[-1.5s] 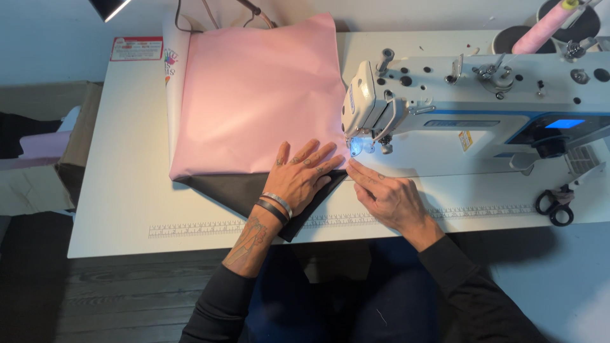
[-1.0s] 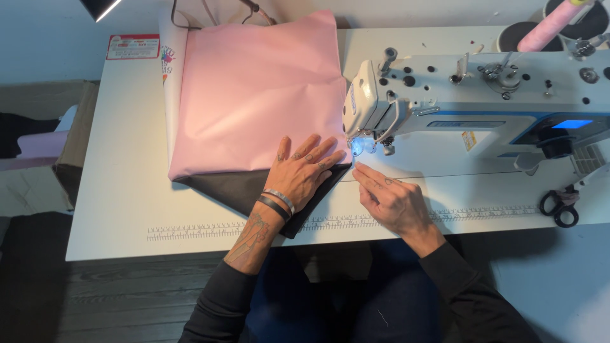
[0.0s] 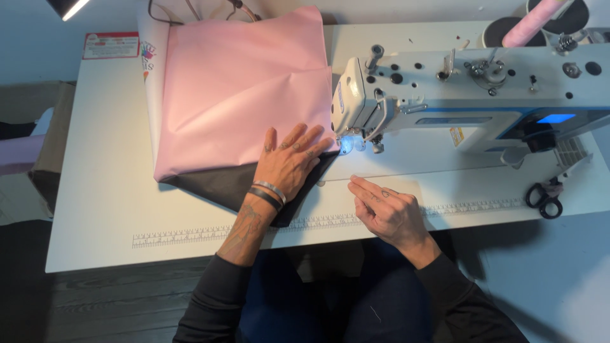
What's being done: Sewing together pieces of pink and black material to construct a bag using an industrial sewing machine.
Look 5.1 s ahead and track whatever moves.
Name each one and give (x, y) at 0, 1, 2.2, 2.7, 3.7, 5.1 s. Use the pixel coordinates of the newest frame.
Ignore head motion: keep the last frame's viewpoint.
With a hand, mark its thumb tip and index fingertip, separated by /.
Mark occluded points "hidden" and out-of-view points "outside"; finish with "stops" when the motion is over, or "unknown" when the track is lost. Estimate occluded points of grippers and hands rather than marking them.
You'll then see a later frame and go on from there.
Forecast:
right hand: (359, 196)/(353, 184) (465, 178)/(512, 156) (476, 181)/(492, 161) (480, 181)/(486, 165) (482, 184)/(489, 168) (470, 186)/(490, 162)

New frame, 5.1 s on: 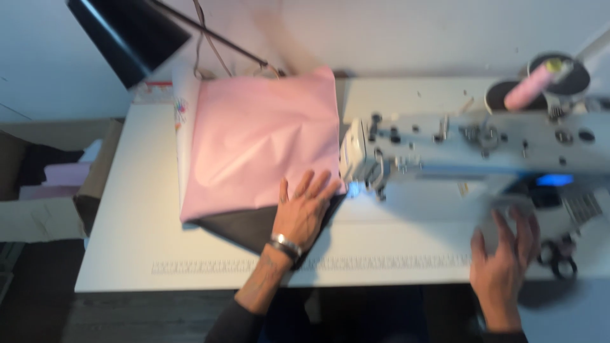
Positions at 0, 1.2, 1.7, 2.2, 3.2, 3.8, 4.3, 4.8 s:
pink and black fabric bag: (261, 154) (254, 200) (240, 205) (241, 205) (241, 202) (237, 206) (234, 213) (188, 235)
left hand: (324, 205)/(337, 182) (349, 218)/(340, 187) (348, 215)/(337, 186) (348, 216)/(337, 187) (347, 218)/(337, 189) (341, 223)/(337, 194) (338, 229)/(334, 201) (280, 268)/(284, 246)
right hand: (475, 237)/(494, 214) (451, 256)/(467, 241) (535, 250)/(551, 237) unknown

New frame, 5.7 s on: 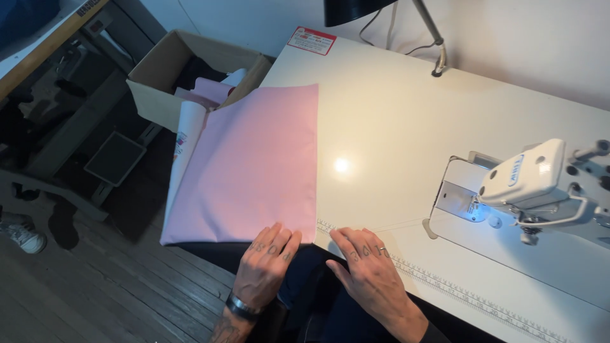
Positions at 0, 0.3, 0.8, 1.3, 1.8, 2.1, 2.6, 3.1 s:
pink and black fabric bag: (248, 170) (253, 169) (261, 159) (296, 157) (296, 190) (269, 164) (266, 155) (270, 153)
left hand: (289, 248)/(296, 230) (288, 246)/(301, 231) (279, 233)/(296, 223) (303, 254)/(312, 249) (286, 308)/(304, 297) (219, 230)/(238, 212) (216, 215)/(237, 218) (242, 192)/(261, 179)
right hand: (330, 265)/(334, 236) (325, 257)/(330, 253) (353, 268)/(343, 271) unknown

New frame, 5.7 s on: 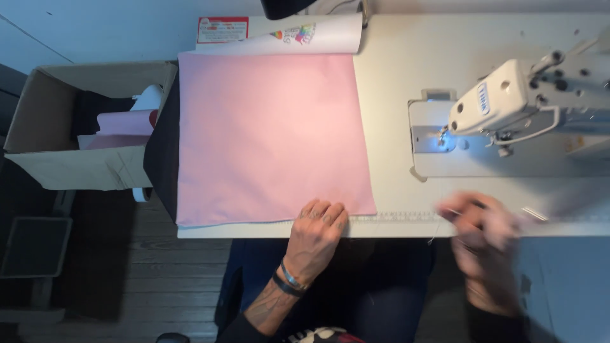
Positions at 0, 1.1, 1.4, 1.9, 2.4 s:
pink and black fabric bag: (267, 135) (274, 157) stops
black-handled scissors: (510, 219) (443, 165) (475, 236) (411, 260) (387, 253)
left hand: (339, 225)/(344, 211) (312, 275)/(289, 251) (372, 245)/(372, 251) (383, 263)/(382, 272) (394, 269)/(393, 273)
right hand: (467, 234)/(459, 221) (406, 197)/(397, 192) (470, 260)/(462, 254) (425, 278)/(454, 262) (402, 266)/(427, 255)

